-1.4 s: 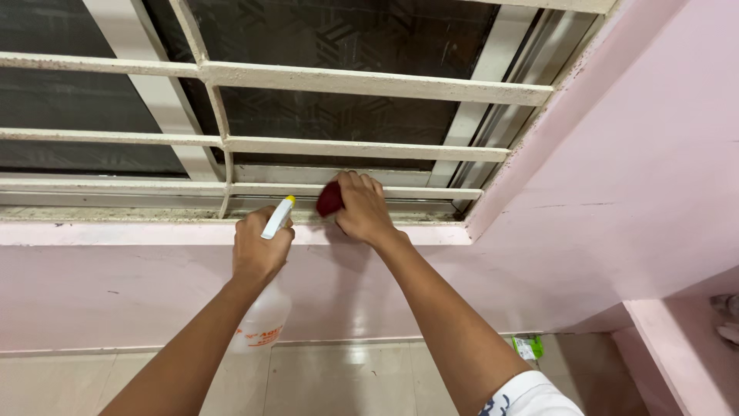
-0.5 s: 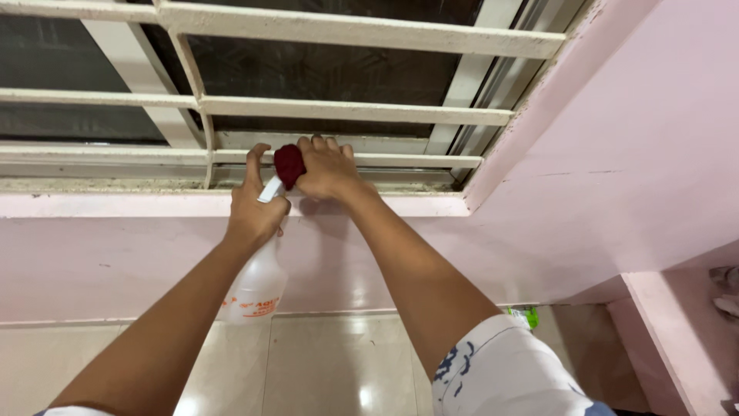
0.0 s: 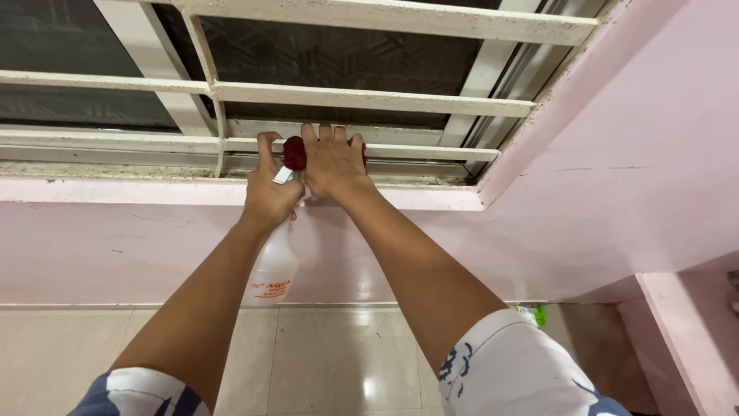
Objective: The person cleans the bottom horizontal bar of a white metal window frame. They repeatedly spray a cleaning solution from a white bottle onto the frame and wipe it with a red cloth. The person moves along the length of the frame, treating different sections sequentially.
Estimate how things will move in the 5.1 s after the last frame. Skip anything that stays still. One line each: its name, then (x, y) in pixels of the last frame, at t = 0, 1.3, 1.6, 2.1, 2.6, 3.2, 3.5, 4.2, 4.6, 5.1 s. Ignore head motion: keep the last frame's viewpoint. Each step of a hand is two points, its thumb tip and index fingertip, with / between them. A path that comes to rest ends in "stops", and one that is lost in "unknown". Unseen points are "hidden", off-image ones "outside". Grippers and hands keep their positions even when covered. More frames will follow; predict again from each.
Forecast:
white spray bottle with yellow nozzle: (277, 250) (267, 250) (274, 249) (286, 251) (296, 249) (301, 236) (294, 231) stops
red cloth: (299, 154) (329, 167) (323, 173) (351, 170) (350, 170) (360, 158) (359, 162) (354, 156) (352, 158) (370, 167)
left hand: (296, 183)/(280, 138) (291, 191)/(279, 141) (301, 196)/(281, 146) (307, 196)/(288, 141) (318, 183)/(320, 179) (330, 170)/(333, 146) (323, 170)/(329, 149) (318, 170)/(332, 150) stops
right hand: (310, 174)/(307, 130) (344, 169)/(337, 149) (326, 173)/(323, 150) (369, 171)/(360, 138) (359, 164)/(351, 150) (360, 166)/(364, 134) (369, 169)/(369, 138) (357, 159)/(361, 148) (363, 172)/(367, 166) (382, 166)/(374, 155)

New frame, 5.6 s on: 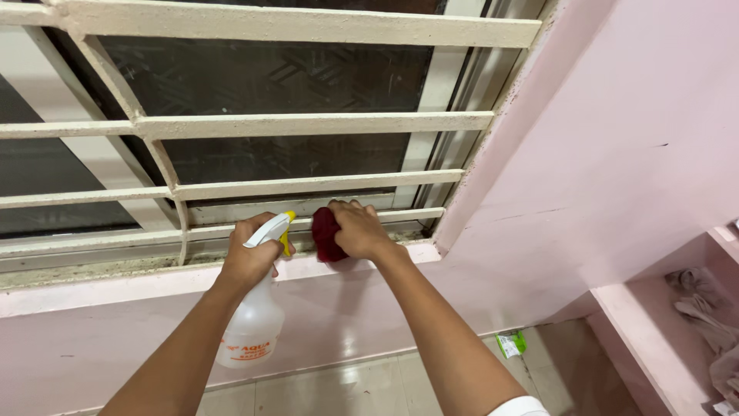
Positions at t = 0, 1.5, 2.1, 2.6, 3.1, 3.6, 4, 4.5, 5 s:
white spray bottle with yellow nozzle: (257, 307) (290, 326) (282, 318) (288, 313) (293, 315) (295, 312) (288, 316) (317, 331) (336, 327)
red cloth: (327, 233) (363, 225) (345, 220) (327, 221) (318, 231) (328, 231) (350, 233) (363, 237) (387, 237)
left hand: (276, 245)/(290, 223) (306, 254)/(313, 262) (299, 255)/(303, 222) (304, 249)/(308, 216) (308, 254)/(313, 214) (303, 260)/(302, 216) (303, 263)/(309, 218) (337, 268)/(320, 220) (354, 265)/(340, 253)
right hand: (345, 236)/(330, 210) (373, 223)/(367, 204) (348, 238)/(350, 205) (335, 242)/(330, 204) (330, 243)/(323, 210) (343, 239)/(337, 203) (368, 237)/(357, 214) (381, 235)/(360, 213) (408, 236)/(389, 211)

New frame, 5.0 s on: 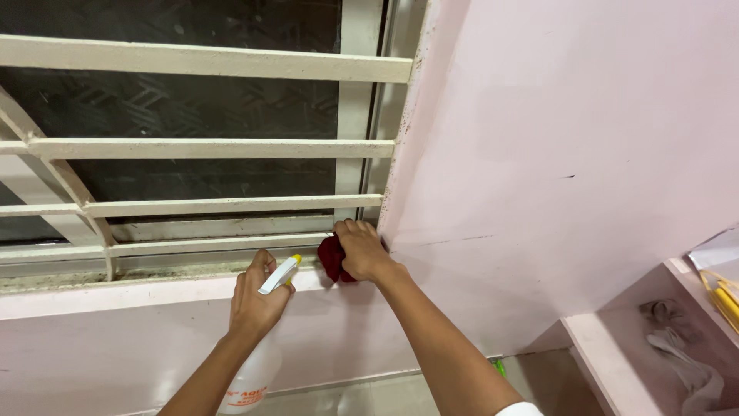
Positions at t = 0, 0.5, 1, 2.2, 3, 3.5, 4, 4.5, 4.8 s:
white spray bottle with yellow nozzle: (261, 351) (275, 342) (270, 340) (266, 336) (239, 338) (213, 356) (181, 351) (173, 351) (167, 355)
red cloth: (334, 258) (329, 255) (321, 255) (305, 251) (329, 254) (333, 252) (276, 258) (247, 259) (274, 256)
left hand: (287, 287)/(273, 273) (295, 275)/(278, 244) (292, 277)/(294, 239) (294, 277)/(291, 237) (264, 280)/(254, 232) (236, 290)/(215, 251) (208, 286)/(198, 237) (201, 285)/(188, 237) (198, 288)/(194, 237)
right hand: (355, 258)/(338, 232) (349, 263)/(338, 233) (336, 259)/(331, 235) (315, 261)/(308, 236) (346, 255)/(333, 236) (347, 257)/(339, 234) (286, 270)/(287, 232) (258, 276)/(252, 241) (293, 262)/(281, 236)

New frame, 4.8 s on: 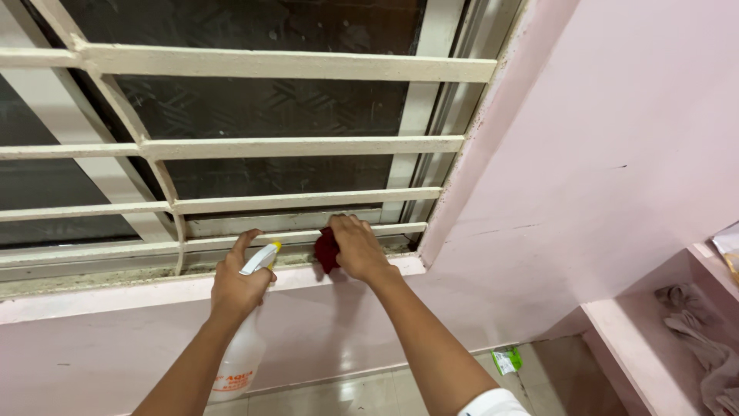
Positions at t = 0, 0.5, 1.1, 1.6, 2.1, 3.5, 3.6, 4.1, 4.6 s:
white spray bottle with yellow nozzle: (246, 340) (249, 342) (249, 336) (256, 335) (248, 338) (223, 345) (220, 345) (217, 352) (218, 352)
red cloth: (328, 248) (317, 253) (382, 244) (328, 249) (328, 251) (266, 262) (244, 264) (278, 262) (275, 259)
left hand: (269, 279)/(260, 232) (272, 282)/(260, 236) (273, 277)/(264, 231) (277, 279)/(265, 232) (273, 282)/(261, 232) (235, 284)/(222, 241) (233, 285)/(220, 240) (235, 289)/(226, 241) (234, 288)/(227, 241)
right hand: (346, 254)/(334, 230) (330, 260)/(322, 233) (398, 249)/(385, 227) (338, 262)/(338, 222) (346, 255)/(334, 232) (280, 270)/(277, 238) (252, 275)/(251, 243) (293, 262)/(291, 233) (287, 256)/(279, 244)

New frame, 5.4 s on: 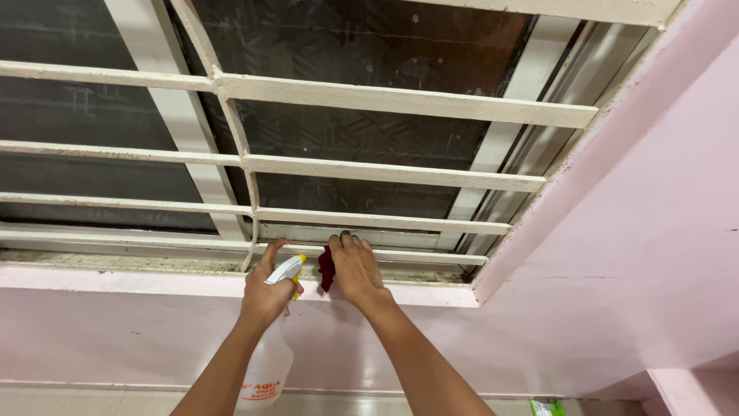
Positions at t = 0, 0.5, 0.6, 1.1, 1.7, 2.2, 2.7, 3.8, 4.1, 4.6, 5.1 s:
white spray bottle with yellow nozzle: (274, 344) (274, 342) (272, 342) (235, 351) (219, 341) (192, 334) (187, 333) (196, 346) (194, 350) (173, 351) (158, 345)
red cloth: (327, 267) (321, 268) (324, 266) (278, 250) (265, 260) (243, 247) (241, 237) (259, 251) (260, 257) (255, 256) (205, 245)
left hand: (293, 290)/(288, 242) (293, 287)/(289, 241) (290, 284)/(289, 238) (247, 285)/(240, 268) (219, 272)/(215, 264) (211, 274)/(215, 236) (202, 273)/(214, 240) (208, 283)/(200, 252) (206, 287)/(211, 282) (186, 286)/(189, 278) (173, 281)/(174, 262)
right hand: (339, 269)/(334, 247) (339, 275)/(331, 243) (342, 271)/(330, 240) (288, 248)/(305, 230) (275, 261)/(285, 237) (244, 236)/(257, 230) (241, 233)/(258, 233) (270, 276)/(277, 231) (264, 282)/(277, 236) (265, 283)/(274, 239) (220, 262)/(221, 233)

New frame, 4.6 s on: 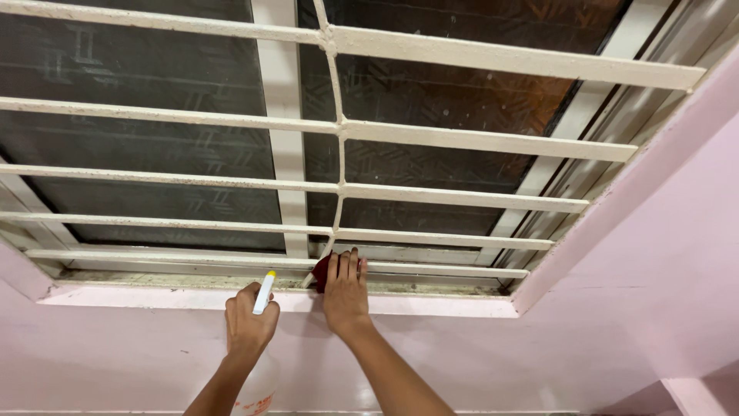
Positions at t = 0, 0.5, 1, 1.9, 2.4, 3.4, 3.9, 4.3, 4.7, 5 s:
white spray bottle with yellow nozzle: (260, 363) (246, 358) (223, 351) (178, 348) (183, 350) (162, 321) (153, 317) (142, 317) (141, 317) (133, 345)
red cloth: (322, 272) (286, 262) (275, 273) (238, 273) (267, 274) (237, 276) (213, 275) (210, 273) stops
left hand: (268, 301)/(268, 293) (256, 297)/(254, 279) (242, 289)/(239, 268) (210, 289)/(217, 260) (210, 291)/(218, 263) (173, 306)/(175, 299) (166, 304)/(167, 298) (157, 303)/(159, 295) (156, 300)/(160, 291) (160, 296)/(165, 286)
right hand: (333, 297)/(339, 255) (299, 278)/(300, 250) (288, 282)/(288, 259) (246, 297)/(247, 263) (286, 295)/(284, 263) (248, 294)/(255, 264) (232, 291)/(228, 265) (224, 299)/(229, 258) (218, 297)/(222, 259) (222, 291)/(225, 256)

